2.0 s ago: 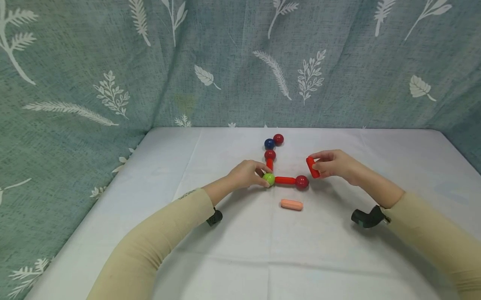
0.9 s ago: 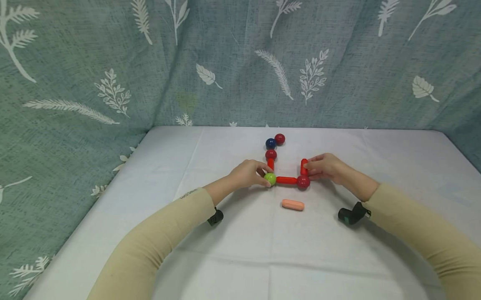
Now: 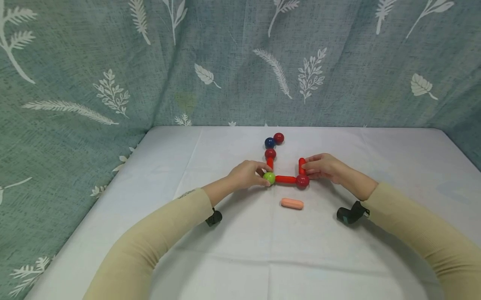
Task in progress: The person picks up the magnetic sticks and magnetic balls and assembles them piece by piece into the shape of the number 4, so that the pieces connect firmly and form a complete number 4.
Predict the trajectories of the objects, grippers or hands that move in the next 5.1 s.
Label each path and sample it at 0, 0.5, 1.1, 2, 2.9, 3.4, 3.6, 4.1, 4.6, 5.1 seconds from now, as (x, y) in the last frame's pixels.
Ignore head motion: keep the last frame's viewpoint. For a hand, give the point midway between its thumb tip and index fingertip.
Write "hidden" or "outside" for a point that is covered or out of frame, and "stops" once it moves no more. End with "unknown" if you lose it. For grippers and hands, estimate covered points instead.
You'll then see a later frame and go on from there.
red magnetic ball: (279, 138) (279, 138) (279, 138) (279, 138) (279, 138) (279, 138) (279, 139) (282, 143) (286, 141) (295, 147)
red and green stick-and-ball assembly: (286, 179) (282, 179) (283, 179) (296, 179) stops
left hand: (262, 179) (259, 179) (268, 173) (287, 179) stops
right hand: (294, 164) (290, 163) (288, 163) (288, 164) (280, 142) (270, 140) (270, 140) (271, 143) (277, 140) (286, 144)

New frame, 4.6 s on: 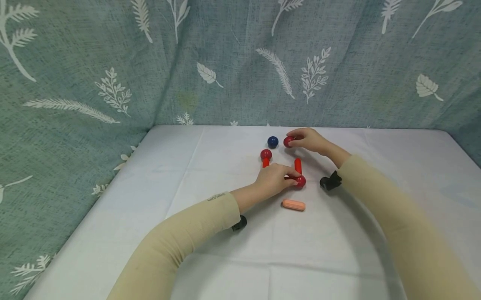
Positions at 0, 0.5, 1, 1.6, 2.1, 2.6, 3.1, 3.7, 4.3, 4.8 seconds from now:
red magnetic ball: (289, 142) (297, 147) (297, 152) stops
right hand: (279, 140) (288, 144) (288, 149) (286, 152) (285, 152) (290, 152) (298, 164) (292, 205) (284, 209) (291, 210)

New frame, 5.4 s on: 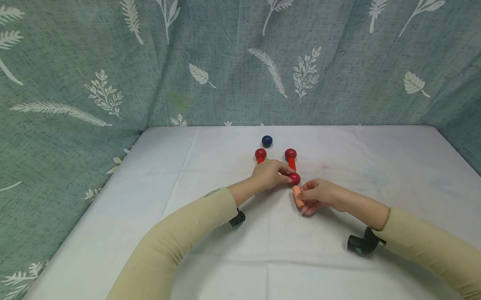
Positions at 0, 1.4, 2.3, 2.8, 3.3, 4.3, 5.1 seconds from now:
left hand: (283, 176) (283, 177) (283, 177) (284, 177) (282, 173) (260, 138) (262, 140)
right hand: (288, 197) (287, 194) (286, 197) (290, 181) (286, 177) stops

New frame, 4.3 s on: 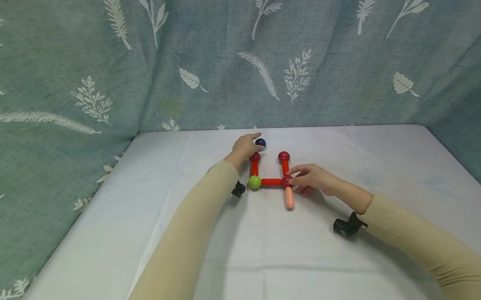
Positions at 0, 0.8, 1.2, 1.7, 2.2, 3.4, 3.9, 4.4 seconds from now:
blue magnetic ball: (261, 143) (261, 144) (269, 145) (278, 167) (284, 201) (289, 215) stops
left hand: (253, 140) (255, 143) (263, 143) (273, 166) (278, 202) (282, 219) stops

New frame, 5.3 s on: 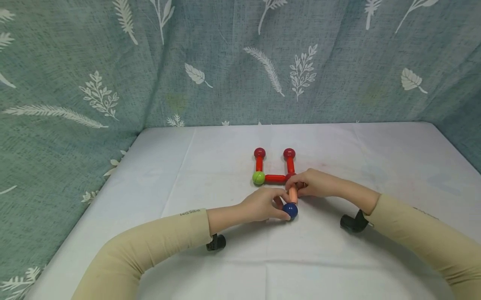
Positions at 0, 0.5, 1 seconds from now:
right hand: (282, 194) (281, 194) (282, 180)

